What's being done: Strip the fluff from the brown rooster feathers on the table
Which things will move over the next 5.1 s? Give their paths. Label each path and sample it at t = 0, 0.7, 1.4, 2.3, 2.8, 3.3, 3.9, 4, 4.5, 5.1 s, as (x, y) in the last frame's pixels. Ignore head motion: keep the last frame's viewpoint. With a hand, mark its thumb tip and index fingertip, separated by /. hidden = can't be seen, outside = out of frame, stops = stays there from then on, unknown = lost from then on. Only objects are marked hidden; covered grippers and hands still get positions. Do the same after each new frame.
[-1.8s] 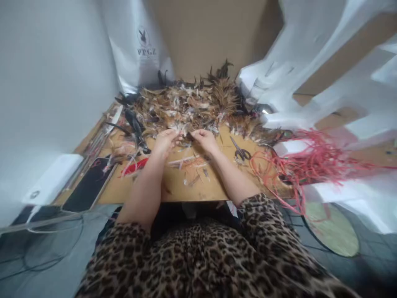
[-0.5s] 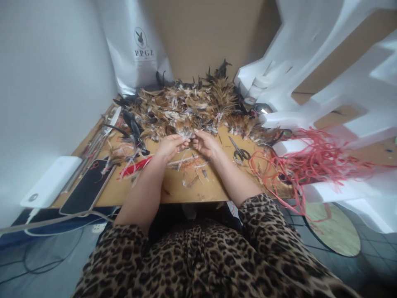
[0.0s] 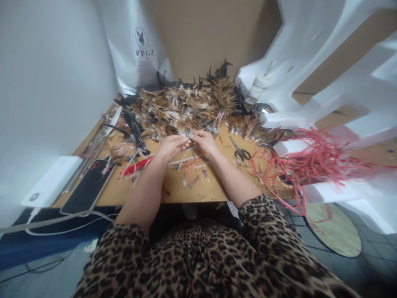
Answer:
bunch of brown rooster feathers: (185, 132) (185, 135) (186, 135) (181, 131) (181, 130) (176, 128) (178, 127) stops
brown rooster feather: hidden hidden hidden (191, 140) (190, 136) (192, 132) stops
left hand: (188, 140)/(188, 140) (191, 142)/(189, 144) (191, 144)/(189, 146) (182, 132)/(181, 134) (184, 135)/(183, 137) (178, 131)/(177, 132) (180, 134)/(181, 133) stops
right hand: (189, 136)/(192, 138) (188, 137)/(192, 140) (187, 138)/(191, 141) (195, 143)/(194, 144) (195, 135)/(196, 137) (200, 134)/(202, 134) (205, 132)/(207, 133) stops

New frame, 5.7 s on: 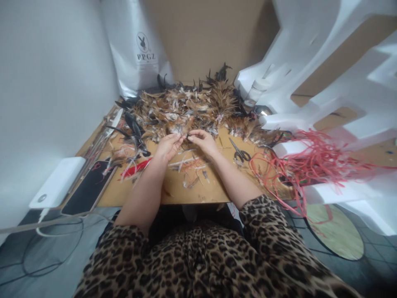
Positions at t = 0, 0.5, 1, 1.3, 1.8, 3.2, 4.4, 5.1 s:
left hand: (181, 136)/(179, 135) (187, 138)/(187, 139) (192, 142)/(190, 144) (191, 142)/(190, 144) (191, 140)/(189, 143) (176, 131)/(175, 133) (185, 136)/(185, 135) (189, 139)/(189, 138)
right hand: (190, 138)/(191, 134) (193, 134)/(195, 138) (191, 135)/(194, 138) (190, 137)/(192, 139) (195, 131)/(194, 136) (192, 139)/(191, 140) (197, 130)/(195, 133) (192, 134)/(193, 137)

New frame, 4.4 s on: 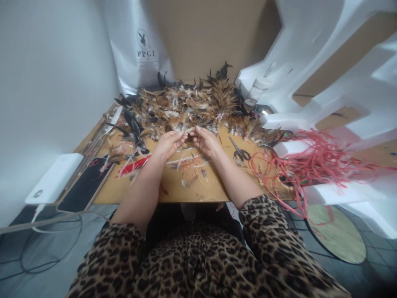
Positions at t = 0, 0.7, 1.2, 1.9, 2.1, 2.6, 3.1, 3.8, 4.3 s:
bunch of brown rooster feathers: (182, 127) (185, 129) (186, 129) (185, 130) (176, 126) (173, 125) stops
left hand: (184, 134)/(185, 133) (188, 136)/(188, 136) (187, 136)/(188, 137) (186, 136)/(185, 138) (177, 130)/(177, 132) (174, 129)/(174, 131) stops
right hand: (196, 127)/(194, 131) (191, 132)/(192, 135) (192, 132)/(193, 135) (195, 129)/(196, 133) (198, 132)/(198, 132) (190, 136)/(191, 129) unknown

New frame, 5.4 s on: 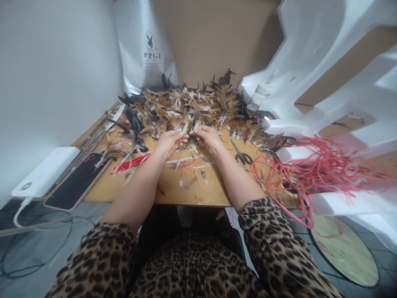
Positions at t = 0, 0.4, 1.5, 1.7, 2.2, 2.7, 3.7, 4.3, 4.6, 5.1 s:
left hand: (185, 133)/(184, 135) (188, 135)/(188, 137) (188, 136)/(187, 137) (188, 136)/(188, 138) (190, 138)/(190, 140) (189, 138)/(188, 141) (186, 133)/(185, 134) (191, 138)/(190, 140) stops

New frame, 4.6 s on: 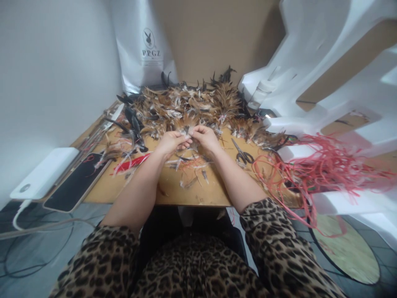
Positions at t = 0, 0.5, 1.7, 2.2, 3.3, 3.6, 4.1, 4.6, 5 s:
bunch of brown rooster feathers: (185, 127) (186, 129) (184, 128) (169, 119) (179, 124) (181, 124) (184, 126) stops
left hand: (191, 137)/(191, 140) (191, 138)/(190, 142) (188, 135)/(187, 135) (172, 124)/(172, 124) (183, 133)/(183, 132) (183, 133)/(184, 131) (186, 136)/(188, 136) (190, 138)/(190, 139) (191, 139)/(191, 141)
right hand: (189, 132)/(192, 133) (188, 133)/(192, 134) (186, 138)/(185, 134) (196, 131)/(194, 131) (194, 128)/(193, 124) (189, 129)/(188, 130) (191, 129)/(193, 132) stops

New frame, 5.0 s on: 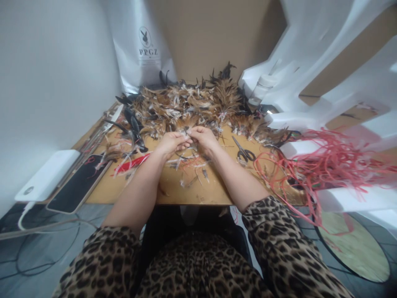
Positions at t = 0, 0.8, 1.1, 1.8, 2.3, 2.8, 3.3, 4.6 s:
fluffy brown rooster feather: hidden (193, 140) (190, 139) (191, 137) (188, 132) hidden hidden hidden
left hand: (191, 138)/(191, 140) (186, 134)/(186, 136) (186, 134)/(186, 135) (188, 137)/(190, 137) (184, 133)/(185, 132) (186, 133)/(186, 134) (187, 135)/(188, 135) (183, 129)/(182, 132)
right hand: (187, 131)/(190, 133) (198, 148)/(198, 148) (195, 143)/(197, 143) (192, 134)/(192, 134) (192, 133)/(192, 134) (187, 131)/(191, 133) (189, 129)/(193, 131) (201, 134)/(202, 136)

